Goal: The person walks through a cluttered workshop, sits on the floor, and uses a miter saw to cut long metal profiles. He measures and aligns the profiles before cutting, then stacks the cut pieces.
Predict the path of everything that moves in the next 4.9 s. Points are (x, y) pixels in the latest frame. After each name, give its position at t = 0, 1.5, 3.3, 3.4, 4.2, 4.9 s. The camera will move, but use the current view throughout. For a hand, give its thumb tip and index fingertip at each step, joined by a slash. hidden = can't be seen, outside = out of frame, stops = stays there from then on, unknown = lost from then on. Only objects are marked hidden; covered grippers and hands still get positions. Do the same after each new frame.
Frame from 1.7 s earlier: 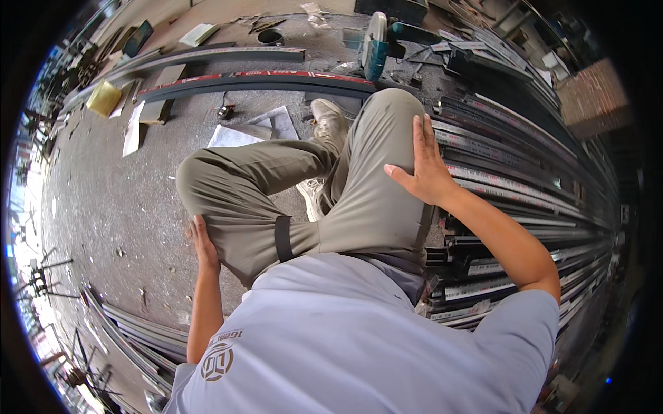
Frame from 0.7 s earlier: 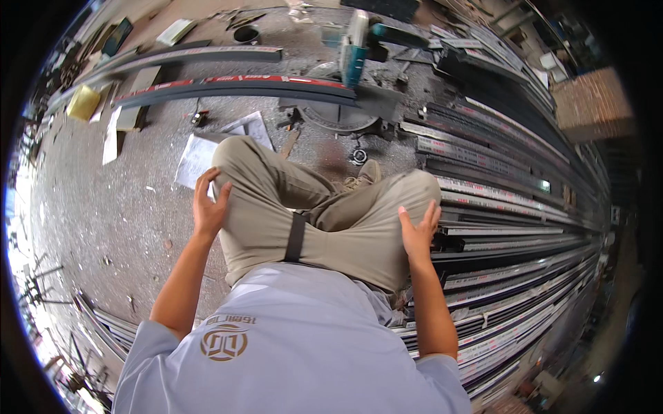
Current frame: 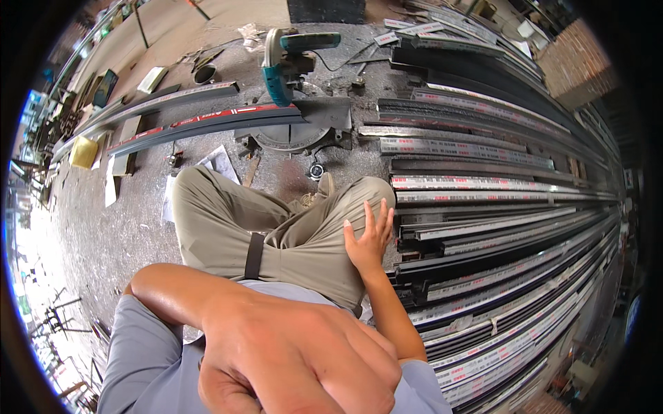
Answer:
long dark metal profile with red film: (197, 124) (204, 134) (214, 130) stops
teal and silver miter saw: (280, 68) (280, 68) (299, 62) (298, 63) (295, 74) (293, 75)
left hand: outside (257, 122)/(247, 111) stops
right hand: (347, 224)/(367, 203) (290, 111)/(274, 79) (294, 40)/(326, 46) (294, 42)/(326, 48) (292, 68)/(322, 62) (290, 70)/(319, 65)

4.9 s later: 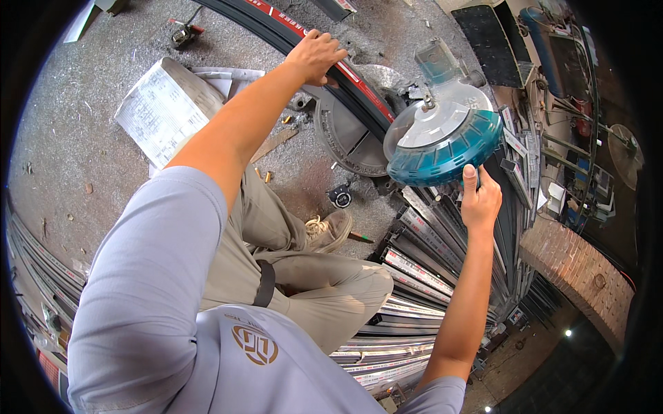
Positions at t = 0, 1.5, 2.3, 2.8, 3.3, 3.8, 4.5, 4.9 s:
long dark metal profile with red film: (269, 24) (272, 23) outside stops
teal and silver miter saw: (445, 135) (437, 137) (428, 138) (420, 143) (412, 145) (405, 146) (400, 151) (397, 150)
right hand: (467, 166)/(472, 164) (453, 172)/(467, 171) (434, 177)/(447, 187) (421, 182)/(434, 186) (410, 184)/(429, 182) (398, 186)/(422, 185) (388, 188)/(410, 191) (382, 187)/(407, 186)

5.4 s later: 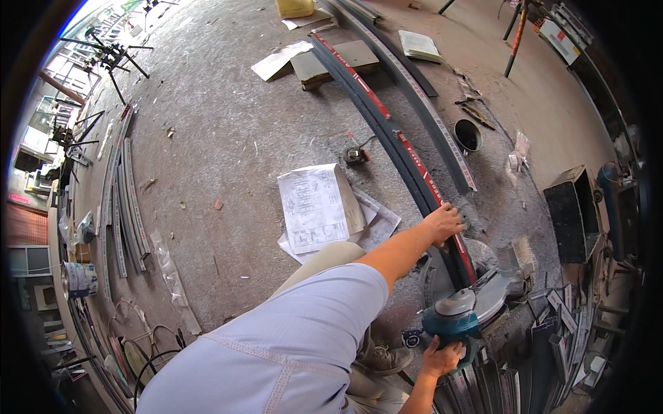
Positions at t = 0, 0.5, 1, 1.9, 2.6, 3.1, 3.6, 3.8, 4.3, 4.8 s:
long dark metal profile with red film: (395, 144) (394, 144) (401, 160) stops
teal and silver miter saw: (461, 313) (496, 303) (517, 294) stops
small dark profile offcut: hidden hidden hidden hidden hidden hidden (448, 303) (456, 287) (444, 328) (452, 316)
left hand: (443, 250)/(458, 230) (443, 249)/(459, 229) (440, 243)/(452, 223) (359, 249)/(364, 216) (342, 268)/(352, 234) (344, 263)/(355, 231) (347, 264)/(358, 233) (341, 266)/(353, 234) (350, 268)/(362, 237) (346, 269)/(358, 237)
right hand: (436, 335)/(457, 341) (500, 337)/(500, 345) (553, 298)/(548, 303) (554, 289)/(554, 287) (445, 301)/(464, 295) (446, 297)/(458, 293) (439, 307)/(451, 307) (448, 287)/(462, 289) (439, 326)/(448, 324) (446, 312)/(460, 314)

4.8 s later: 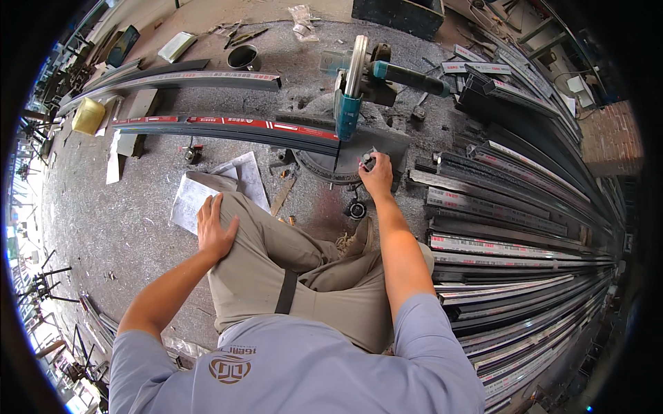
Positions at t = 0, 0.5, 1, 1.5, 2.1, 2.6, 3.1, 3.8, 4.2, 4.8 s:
long dark metal profile with red film: (218, 127) (218, 127) (218, 127) (218, 127) (220, 126) (222, 128) (212, 145) (204, 142) (202, 146) (180, 167)
small dark profile offcut: (369, 162) (399, 192) hidden hidden hidden hidden hidden hidden hidden hidden
left hand: (235, 220)/(219, 194) (239, 216)/(222, 192) (240, 219)/(222, 195) (247, 188)/(239, 184) (288, 141)/(273, 150) (284, 121)/(261, 148) (264, 153)/(263, 155) (227, 153)/(228, 152) (227, 165)/(228, 164) (164, 165)/(189, 157)
right hand: (361, 166)/(372, 154) (397, 187)/(397, 187) (481, 94)/(478, 91) (415, 255)/(432, 244) (414, 255)/(427, 244) (413, 254)/(425, 242) (414, 247)/(426, 237) (395, 249)/(407, 239) (252, 230)/(235, 197) (272, 244)/(284, 183)

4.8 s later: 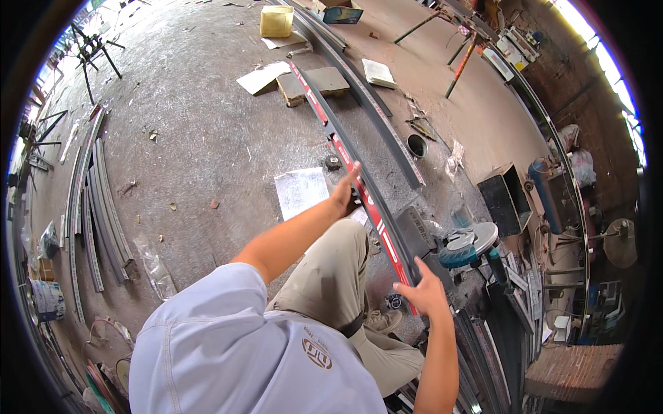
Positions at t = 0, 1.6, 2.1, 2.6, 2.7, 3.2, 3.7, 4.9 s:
long dark metal profile with red film: (354, 174) (130, 60) (175, 40) (251, 60) (283, 56) (373, 181) (365, 232) (345, 244)
left hand: (357, 163)/(368, 178) (130, 27)/(94, 51) (198, 12)/(167, 17) (283, 46)/(275, 18) (306, 66)/(305, 30) (363, 197)/(406, 168) (366, 262)/(409, 259) (315, 231)/(316, 212)

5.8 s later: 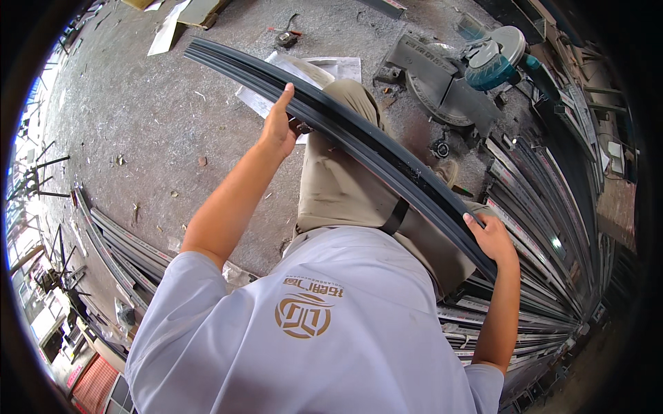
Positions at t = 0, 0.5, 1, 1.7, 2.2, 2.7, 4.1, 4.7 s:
long dark metal profile with red film: (347, 129) (333, 26) (307, 35) (327, 48) (356, 47) (361, 61) (373, 58) (377, 51)
left hand: (290, 85)/(302, 94) (287, 4)/(319, 8) (303, 22)/(315, 26) (343, 117)/(320, 82) (342, 113)/(321, 78) (341, 110)/(316, 78) (402, 98)/(410, 72) (411, 90)/(414, 71)
right hand: (467, 217)/(474, 224) (484, 162)/(507, 141) (464, 169)/(482, 145) (440, 143)/(445, 126) (458, 126)/(464, 111) (454, 139)/(467, 139) (464, 129)/(461, 128) (475, 132)/(471, 131)

